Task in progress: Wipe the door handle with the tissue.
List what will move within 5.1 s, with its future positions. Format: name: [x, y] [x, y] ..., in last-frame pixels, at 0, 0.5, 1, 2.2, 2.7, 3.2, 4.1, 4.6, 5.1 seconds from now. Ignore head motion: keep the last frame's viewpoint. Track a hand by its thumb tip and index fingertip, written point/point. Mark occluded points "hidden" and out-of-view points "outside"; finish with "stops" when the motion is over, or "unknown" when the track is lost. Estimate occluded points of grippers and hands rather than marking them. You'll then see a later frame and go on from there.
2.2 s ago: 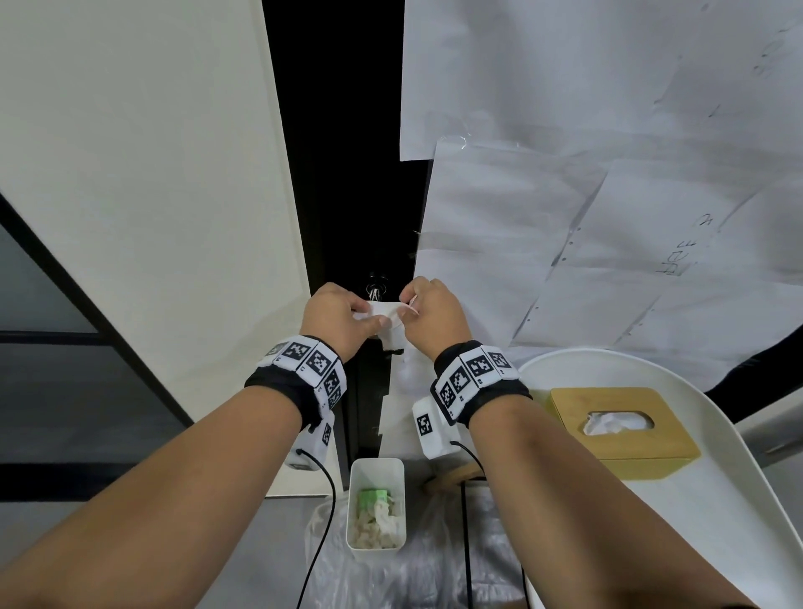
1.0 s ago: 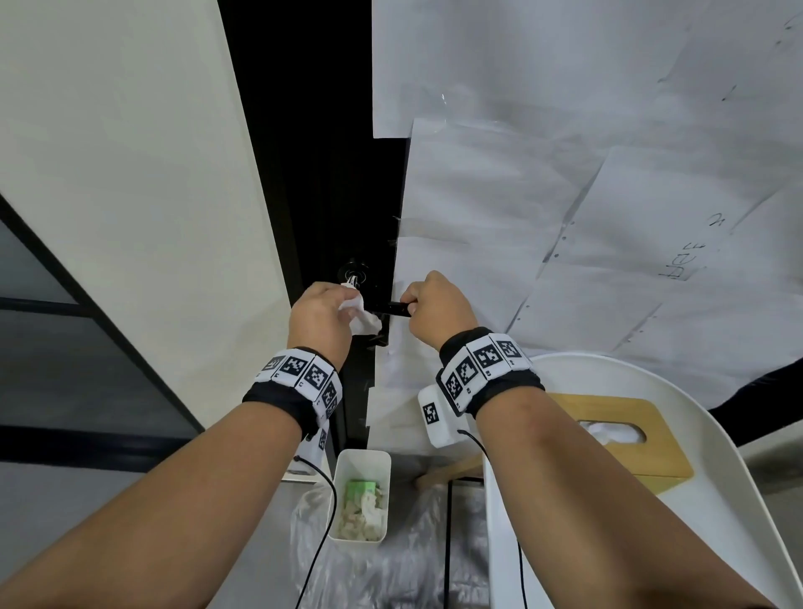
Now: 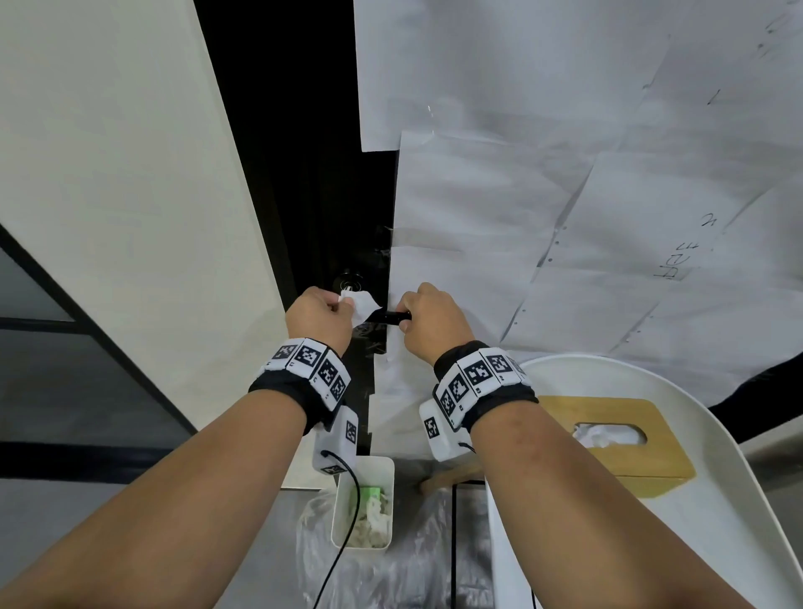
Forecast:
white paper tissue: [359, 305] [361, 306] [361, 292] [358, 304] [356, 296] [354, 296] [350, 289] [354, 289] [345, 301]
left hand: [343, 293]/[335, 299] [352, 294]/[349, 292] [348, 279]/[342, 286] [351, 291]/[353, 295] [353, 284]/[353, 291] [348, 284]/[350, 292] [336, 290]/[341, 295] [354, 291]/[352, 312] [347, 290]/[348, 319]

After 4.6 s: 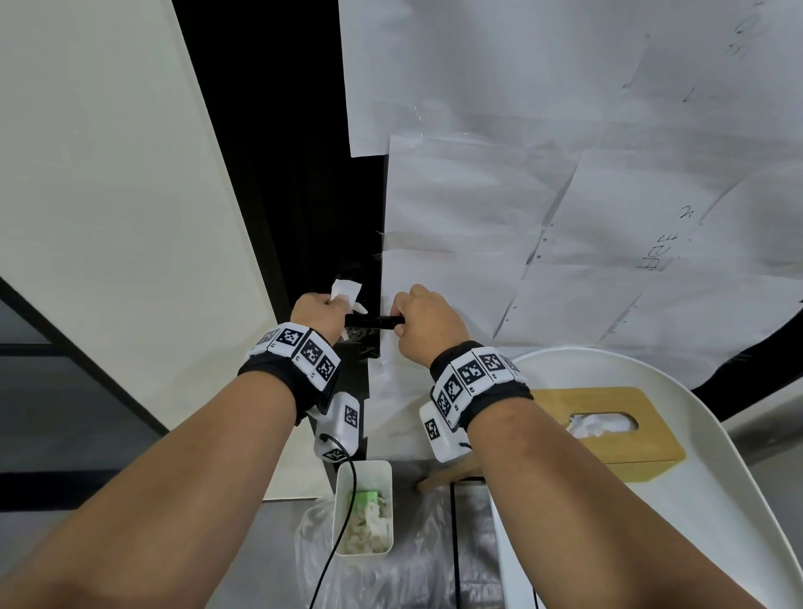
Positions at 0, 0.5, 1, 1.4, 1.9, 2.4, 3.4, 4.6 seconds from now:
white paper tissue: [346, 295] [338, 308] [351, 317] [355, 309] [357, 302] [362, 318] [345, 290] [336, 319]
left hand: [346, 298]/[345, 318] [340, 296]/[342, 325] [343, 307]/[340, 323] [346, 297]/[336, 299] [338, 294]/[342, 309] [344, 321]/[358, 306] [344, 284]/[335, 295] [330, 308]/[340, 319]

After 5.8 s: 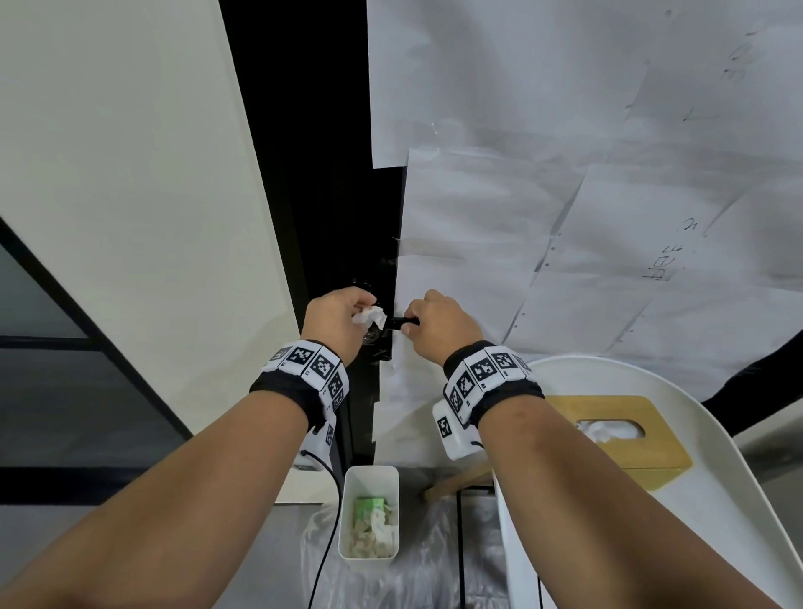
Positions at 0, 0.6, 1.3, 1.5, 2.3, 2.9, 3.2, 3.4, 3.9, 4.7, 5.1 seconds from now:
white paper tissue: [370, 319] [380, 319] [370, 324] [401, 321] [426, 323] [434, 325] [412, 308] [423, 312] [378, 320] [387, 317] [374, 320]
right hand: [407, 321]/[410, 318] [403, 318]/[399, 318] [379, 321]/[383, 328] [414, 320]/[411, 328] [441, 325]/[436, 326] [444, 331]/[449, 348] [428, 330]/[426, 328] [447, 320]/[445, 315] [403, 329]/[394, 328] [410, 326]/[408, 327] [394, 326]/[393, 327]

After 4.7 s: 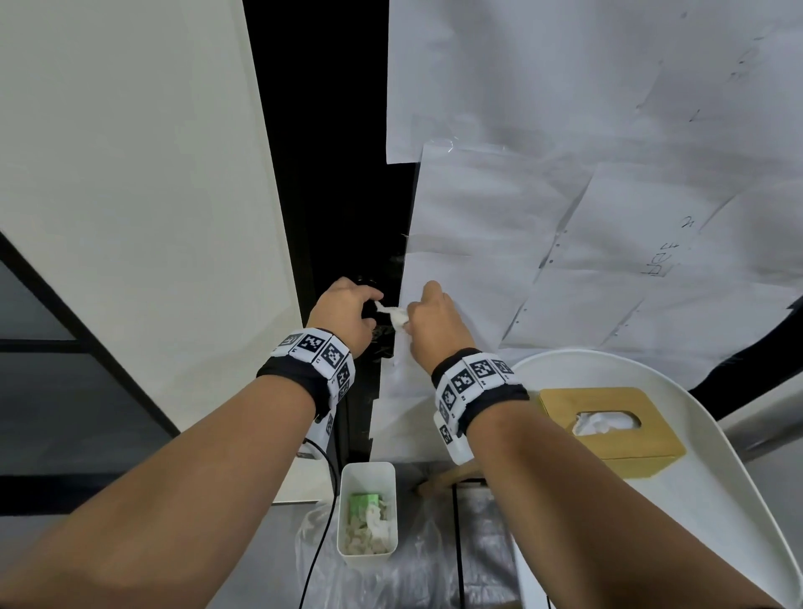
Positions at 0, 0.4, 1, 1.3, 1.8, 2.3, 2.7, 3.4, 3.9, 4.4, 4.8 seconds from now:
white paper tissue: [395, 315] [382, 318] [388, 315] [405, 318] [389, 315] [363, 309] [369, 324] [424, 322] [368, 319] [371, 297] [373, 300]
left hand: [370, 319]/[378, 293] [369, 322]/[373, 295] [370, 320]/[378, 291] [378, 320]/[397, 297] [377, 314]/[372, 325] [355, 308]/[350, 320] [374, 324]/[382, 338] [430, 322]/[433, 337] [370, 315]/[368, 325] [365, 293]/[367, 294] [379, 290]/[368, 299]
right hand: [418, 324]/[416, 324] [403, 324]/[401, 325] [417, 330]/[407, 320] [431, 325]/[423, 306] [444, 333]/[436, 332] [448, 330]/[437, 329] [455, 327]/[436, 325] stops

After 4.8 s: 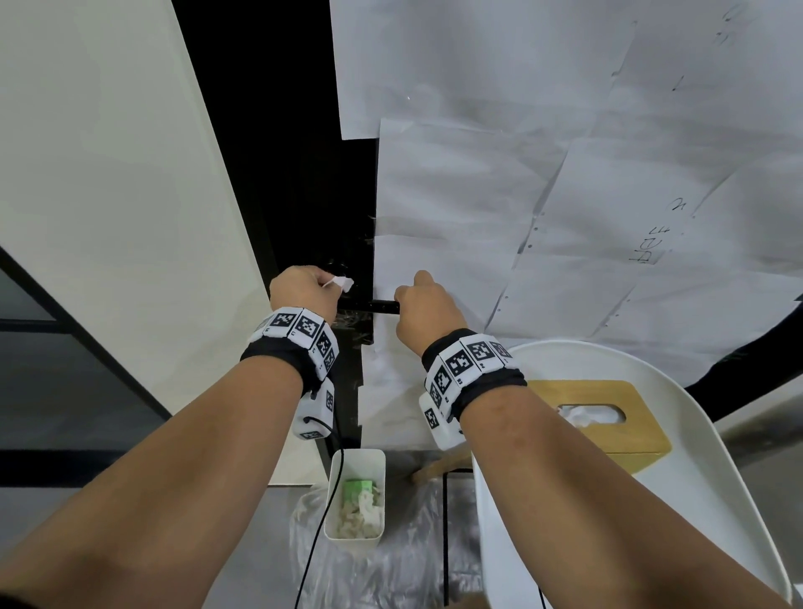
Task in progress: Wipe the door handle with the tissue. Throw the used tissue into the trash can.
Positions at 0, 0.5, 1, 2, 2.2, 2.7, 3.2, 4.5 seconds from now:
white paper tissue: [341, 284] [347, 281] [345, 297] [366, 302] [367, 303] [367, 305] [372, 345] [351, 481]
left hand: [346, 274]/[336, 283] [337, 276]/[336, 276] [328, 299]/[350, 297] [360, 297]/[360, 298] [350, 296]/[361, 298] [349, 298]/[357, 301] [358, 338]/[362, 336] [336, 478]/[348, 468]
right hand: [419, 309]/[407, 311] [415, 309]/[404, 309] [418, 311]/[406, 311] [385, 304]/[384, 300] [388, 306]/[383, 298] [393, 309]/[386, 307] [395, 346]/[391, 340] [368, 494]/[360, 482]

